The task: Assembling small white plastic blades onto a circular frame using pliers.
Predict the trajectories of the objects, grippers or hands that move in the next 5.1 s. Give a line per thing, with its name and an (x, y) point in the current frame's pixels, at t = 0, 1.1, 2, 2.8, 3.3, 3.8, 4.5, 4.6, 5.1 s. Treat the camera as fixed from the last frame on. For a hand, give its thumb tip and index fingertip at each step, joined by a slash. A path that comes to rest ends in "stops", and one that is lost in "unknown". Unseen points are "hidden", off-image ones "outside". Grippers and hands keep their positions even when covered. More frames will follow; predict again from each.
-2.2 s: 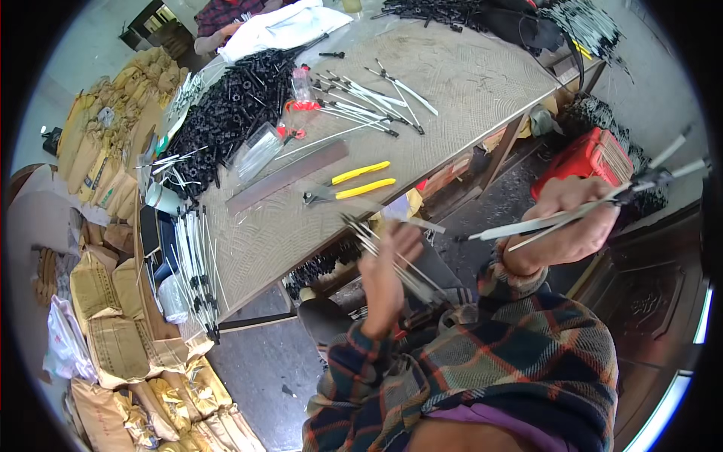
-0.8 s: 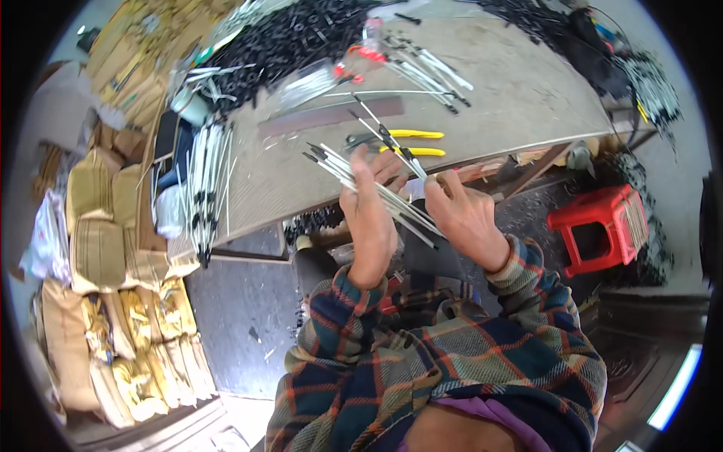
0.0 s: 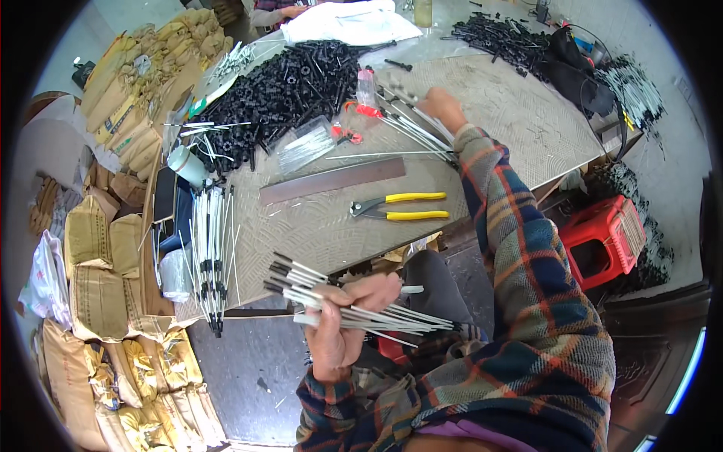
bundle of white ribs with black joints: (356, 307) (362, 302) (438, 284) (371, 304) (370, 286) (390, 294) (367, 314) (372, 307) (373, 312)
white rib with black joints: (418, 127) (415, 116) (654, 252) hidden hidden hidden hidden hidden hidden
white rib with black joints: (416, 136) (416, 136) (416, 136) (421, 139) (515, 311) (485, 337) hidden hidden hidden
left hand: (323, 305)/(348, 298) (319, 282)/(337, 262) (438, 247)/(448, 242) (365, 285)/(375, 256) (362, 260)/(373, 243) (355, 265)/(368, 247) (376, 306)/(380, 282) (387, 303)/(388, 281) (399, 317)/(402, 301)
right hand: (420, 101)/(430, 103) (423, 108)/(432, 105) (640, 264)/(638, 259) (436, 148)/(443, 140) (543, 285)/(547, 275) (544, 305)/(556, 292) (429, 289)/(426, 261) (418, 293)/(414, 267) (388, 306)/(380, 291)

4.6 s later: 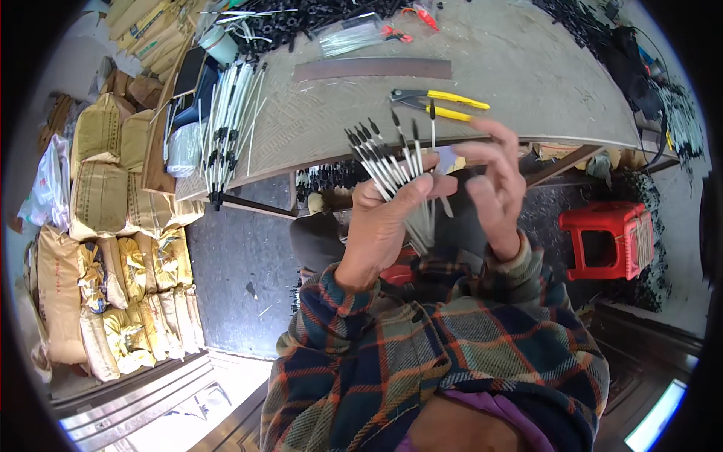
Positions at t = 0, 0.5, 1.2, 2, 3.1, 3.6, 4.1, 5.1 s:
bundle of white ribs with black joints: (401, 181) (400, 188) (324, 177) (350, 177) (341, 179) (331, 139) stops
left hand: (420, 178)/(424, 158) (427, 202)/(433, 185) (358, 232)/(388, 208) (362, 222)/(383, 193) (361, 207)/(375, 187) (338, 150)/(351, 134) (334, 152)/(341, 142) (335, 154)/(340, 154)
right hand: (451, 182)/(453, 151) (421, 179)/(414, 164) (386, 244)/(362, 246) (359, 33)/(351, 36) (348, 36)/(355, 37) (366, 126)/(356, 85) (369, 136)/(348, 114) (362, 142)/(345, 122)

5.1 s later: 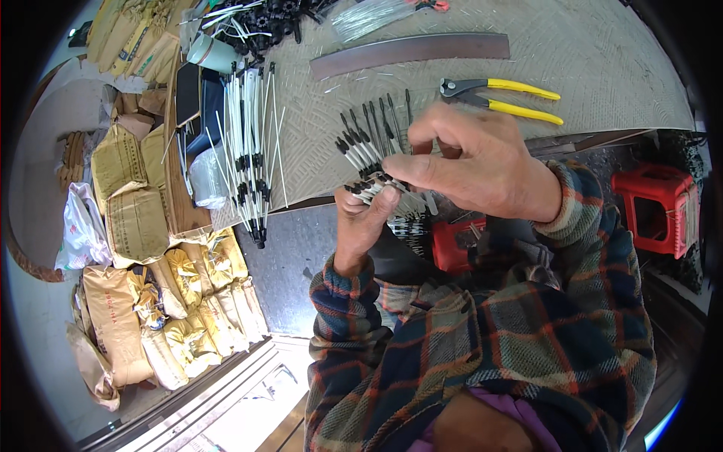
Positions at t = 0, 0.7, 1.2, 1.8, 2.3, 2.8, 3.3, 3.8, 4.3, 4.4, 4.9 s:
thin metal wire: (393, 179) (389, 181) (383, 179) (384, 177) (380, 183) (371, 187) (360, 190) (371, 197) (372, 168) (369, 167) (367, 178)
thin metal wire: hidden hidden hidden hidden hidden hidden hidden hidden hidden (387, 11) (384, 48)
left hand: (388, 187)/(393, 181) (385, 188)/(387, 194) (370, 188)/(382, 179) (365, 190)/(370, 164) (356, 196)/(375, 166) (354, 199)/(377, 171) (391, 192)/(397, 184) (410, 205)/(416, 181) (408, 184)/(414, 164) (411, 183)/(417, 162) (404, 185)/(407, 162)
right hand: (423, 178)/(399, 165) (424, 178)/(402, 162) (422, 171)/(416, 159) (426, 172)/(422, 158) (392, 183)/(373, 170) (381, 195)/(362, 180) (372, 199)/(361, 179) (357, 13)/(361, 12) outside (375, 3)/(361, 4) (398, 116)/(388, 96)

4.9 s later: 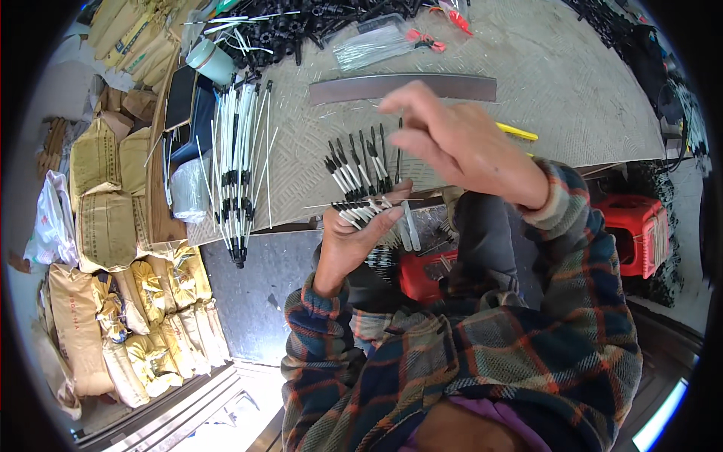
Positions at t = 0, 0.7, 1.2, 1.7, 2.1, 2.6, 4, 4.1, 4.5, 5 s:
thin metal wire: (401, 79) (391, 140) (397, 131) (391, 136) (377, 143) (369, 141) (355, 149) (353, 150) (351, 145) (349, 157)
left hand: (397, 211)/(401, 190) (401, 210)/(408, 189) (401, 208)/(405, 186) (403, 209)/(408, 187) (398, 214)/(407, 193) (401, 214)/(409, 194) (402, 223)/(410, 203) (401, 224)/(411, 206) (396, 220)/(375, 188) (396, 228)/(392, 199)
right hand: (403, 145)/(397, 125) (419, 138)/(417, 129) (410, 133)/(390, 119) (396, 139)/(394, 133) (385, 149)/(366, 142) (388, 141)/(384, 134) (358, 156)/(347, 141) (357, 158)/(345, 146) (354, 153)/(336, 145) (352, 156)/(348, 151)

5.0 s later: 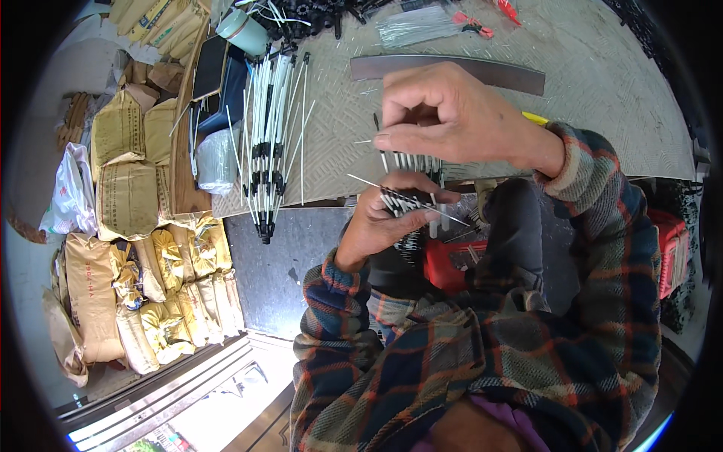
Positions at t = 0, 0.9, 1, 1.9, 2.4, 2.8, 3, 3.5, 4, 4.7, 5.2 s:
bundle of white ribs with black joints: (409, 179) (408, 192) (411, 189) (406, 193) (402, 200) (406, 195) (406, 192) (412, 203) (409, 204) (407, 203) (416, 201)
thin metal wire: (407, 199) (404, 250) (403, 248) (416, 254) (402, 254) (414, 228) (414, 226) (416, 255) (408, 278) (417, 271) (425, 273)
thin metal wire: (390, 140) (403, 195) (400, 194) (401, 190) (396, 223) (408, 192) (407, 190) (408, 218) (396, 257) (403, 243) (409, 247)
left hand: (432, 217)/(430, 187) (425, 234)/(442, 221) (426, 234)/(442, 220) (421, 240)/(438, 225) (427, 244)/(435, 225) (429, 218)/(397, 211) (430, 207)/(360, 187) (397, 205)/(425, 166) (403, 199)/(422, 168) (393, 197)/(418, 162) (403, 194)/(430, 161)
right hand: (393, 139)/(389, 133) (430, 189)/(398, 154) (438, 184)/(407, 156) (425, 199)/(383, 159) (415, 191)/(386, 155) (414, 176)/(379, 144) (418, 170)/(386, 137) (410, 144)/(392, 103) (408, 14)/(412, 18) (414, 34)/(413, 31) (473, 125)/(455, 116)

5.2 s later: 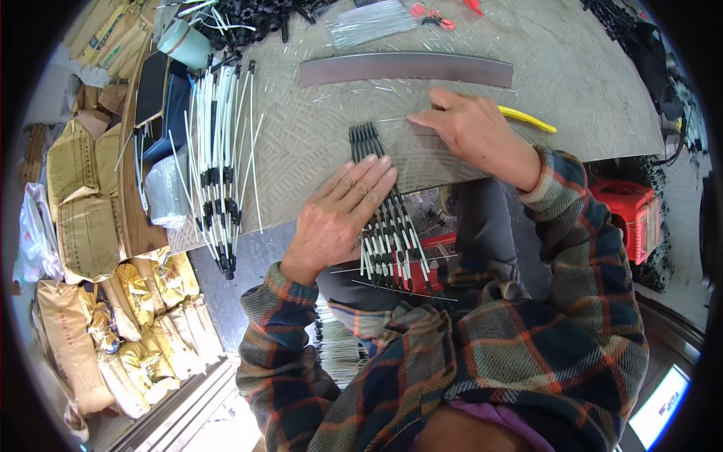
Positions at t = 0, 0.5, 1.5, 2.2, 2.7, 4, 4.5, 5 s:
bundle of white ribs with black joints: (385, 215) (385, 216) (391, 220) (385, 205) (400, 183) (513, 242) (516, 228) (517, 260)
thin metal wire: (404, 290) (404, 293) (420, 239) (421, 193) (420, 158) (519, 200) (520, 206) (523, 240)
thin metal wire: (384, 264) (385, 268) hidden hidden (412, 141) hidden hidden hidden
thin metal wire: (395, 119) (383, 121) (345, 132) (354, 130) (362, 128) hidden hidden hidden
left hand: (370, 208)/(396, 169) (370, 207)/(395, 168) (397, 242)/(401, 175) (414, 226)/(390, 155) (414, 220)/(390, 168) (405, 165)/(402, 148) outside unknown
right hand: (439, 124)/(419, 117) (428, 118)/(405, 111) (444, 301)/(427, 246) (407, 237)/(389, 235) (449, 258)/(483, 159) (504, 231)/(489, 216) (503, 233)/(506, 216) (509, 261)/(503, 246)

